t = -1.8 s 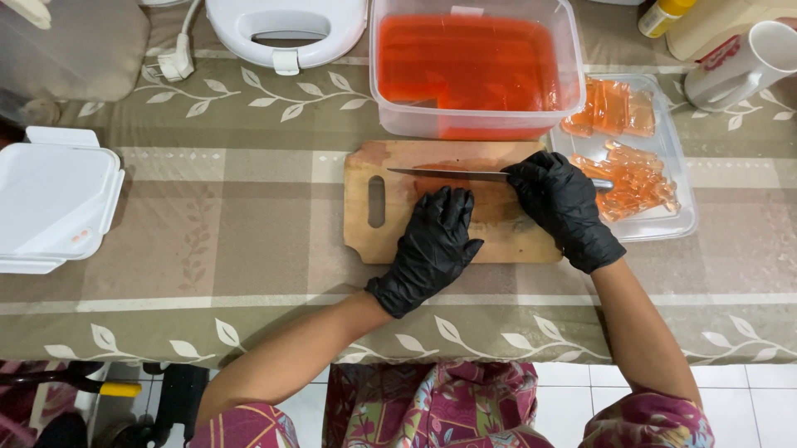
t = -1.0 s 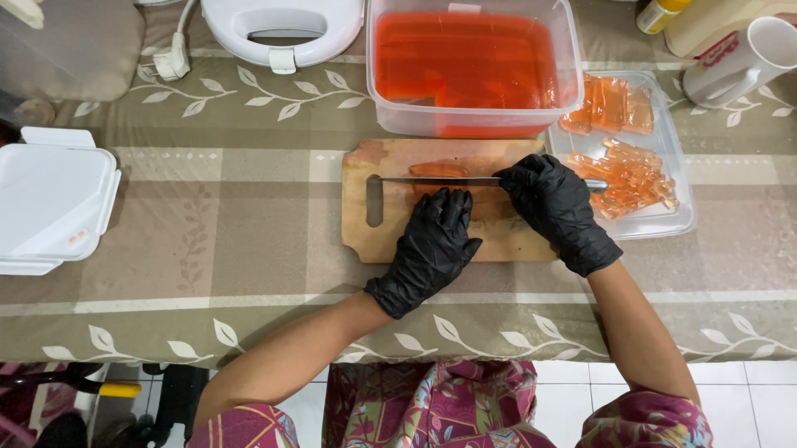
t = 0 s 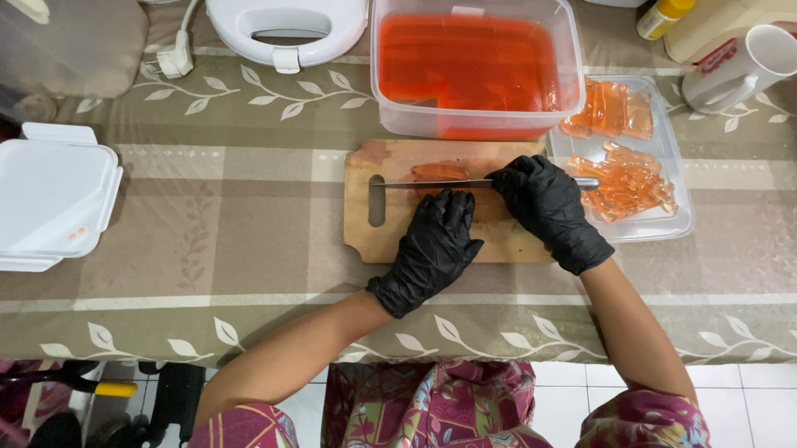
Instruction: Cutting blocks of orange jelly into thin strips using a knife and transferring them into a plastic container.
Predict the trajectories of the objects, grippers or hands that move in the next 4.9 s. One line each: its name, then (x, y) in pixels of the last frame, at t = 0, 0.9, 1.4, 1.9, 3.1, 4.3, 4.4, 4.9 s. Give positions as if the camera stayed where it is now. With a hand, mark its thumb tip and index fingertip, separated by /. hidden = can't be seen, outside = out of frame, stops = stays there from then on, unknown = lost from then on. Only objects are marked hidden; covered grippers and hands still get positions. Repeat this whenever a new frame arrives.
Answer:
kitchen knife: (483, 183) (499, 178) (496, 189) (496, 189) (485, 191) (501, 186) (502, 186) (487, 222)
left hand: (483, 243)/(475, 199) (481, 246)/(477, 204) (487, 247)/(471, 202) (486, 251)/(475, 208) (485, 249)/(475, 208) (486, 248)/(477, 209) (490, 246)/(481, 211) (443, 176)/(436, 140)
right hand: (502, 179)/(504, 176) (513, 181)/(512, 173) (516, 195)/(508, 187) (515, 190)/(507, 185) (503, 189)/(501, 186) (522, 189)/(518, 185) (524, 192)/(519, 187) (498, 221)/(492, 213)

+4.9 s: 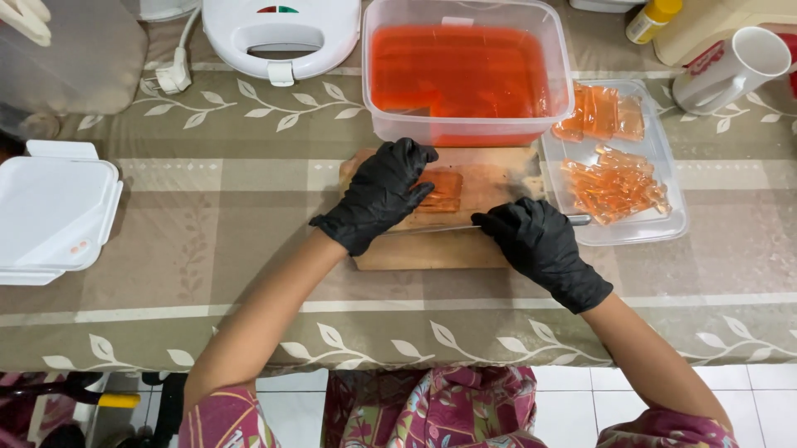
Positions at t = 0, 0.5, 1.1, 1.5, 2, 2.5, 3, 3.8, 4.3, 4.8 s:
kitchen knife: (479, 227) (463, 228) stops
left hand: (435, 182)/(427, 147) (442, 183)/(435, 147) (450, 182)/(437, 161) (441, 164)/(424, 154) (428, 148)/(415, 142) (427, 146)/(416, 140) (424, 142)/(416, 138) (427, 146)/(416, 140) (477, 170)/(458, 170) (623, 187)/(611, 178)
right hand: (490, 225)/(484, 217) (469, 236)/(474, 219) (478, 215)/(471, 193) (451, 187)/(454, 170) (440, 184)/(429, 164) (439, 184)/(430, 170) (440, 180)/(434, 172) (441, 189)/(440, 178) (612, 176)/(609, 165) (656, 171)/(651, 156)

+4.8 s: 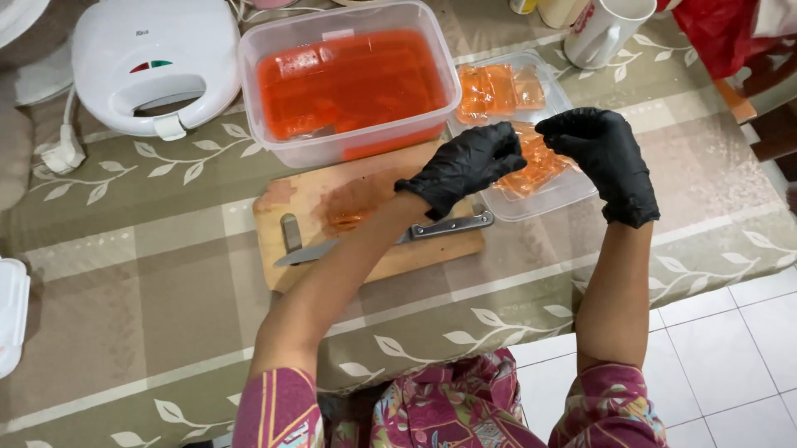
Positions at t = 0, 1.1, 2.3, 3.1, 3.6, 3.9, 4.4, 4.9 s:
orange jelly slab: (350, 219) hidden (363, 218) (371, 216) (373, 215) (431, 191) (519, 154) (520, 156)
left hand: (520, 163)/(508, 157) (419, 168)/(413, 157) (360, 214)/(352, 183) (369, 218)/(362, 212) (371, 207)/(355, 213) (400, 197)/(393, 195) (519, 154)/(515, 144) (523, 149)/(524, 128)
right hand: (547, 141)/(540, 127) (546, 139)/(548, 122) (361, 225)/(364, 203) (504, 148)/(506, 139) (566, 148)/(561, 143) (565, 156)/(566, 143) (565, 153)/(570, 137) (562, 142)/(567, 124)

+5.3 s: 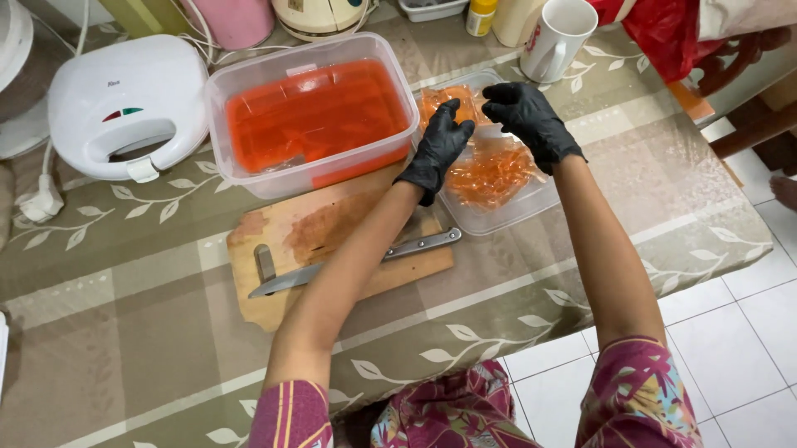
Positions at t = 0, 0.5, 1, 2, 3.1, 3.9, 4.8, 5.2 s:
kitchen knife: (357, 263) (357, 263) (357, 263) (357, 263) (357, 263) (357, 263) (356, 266) (354, 237)
orange jelly slab: (483, 106) (465, 106) (460, 110) (341, 212) (332, 236) (327, 239) (320, 241) (320, 241)
left hand: (473, 122)/(459, 99) (475, 110)/(461, 93) (475, 112)/(463, 97) (343, 230)/(342, 201) (330, 231)/(316, 236) (328, 254)/(305, 227) (286, 238)/(270, 215) (288, 243)/(266, 221)
right hand: (483, 108)/(482, 95) (459, 100)/(464, 99) (454, 104)/(459, 106) (346, 222)/(339, 213) (331, 243)/(356, 240) (341, 228)/(332, 221) (353, 274)/(355, 256) (366, 245)/(358, 232)

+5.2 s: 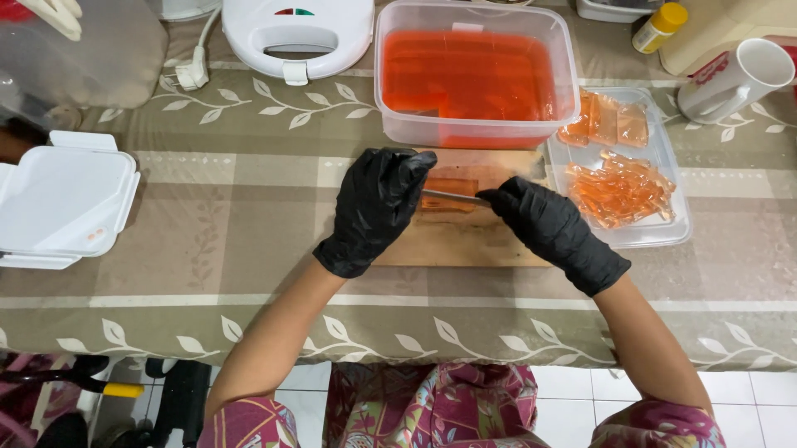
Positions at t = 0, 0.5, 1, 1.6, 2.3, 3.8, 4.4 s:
kitchen knife: (473, 199) (500, 179) (498, 179) (496, 181) (495, 181) (498, 176) (504, 180)
left hand: (429, 181)/(429, 152) (476, 247)/(470, 201) stops
right hand: (495, 209)/(489, 195) (520, 187)/(510, 177) (518, 187)/(505, 177) (516, 191)/(504, 181) (511, 186)/(507, 182) (517, 184)/(506, 176) (523, 189)/(514, 180)

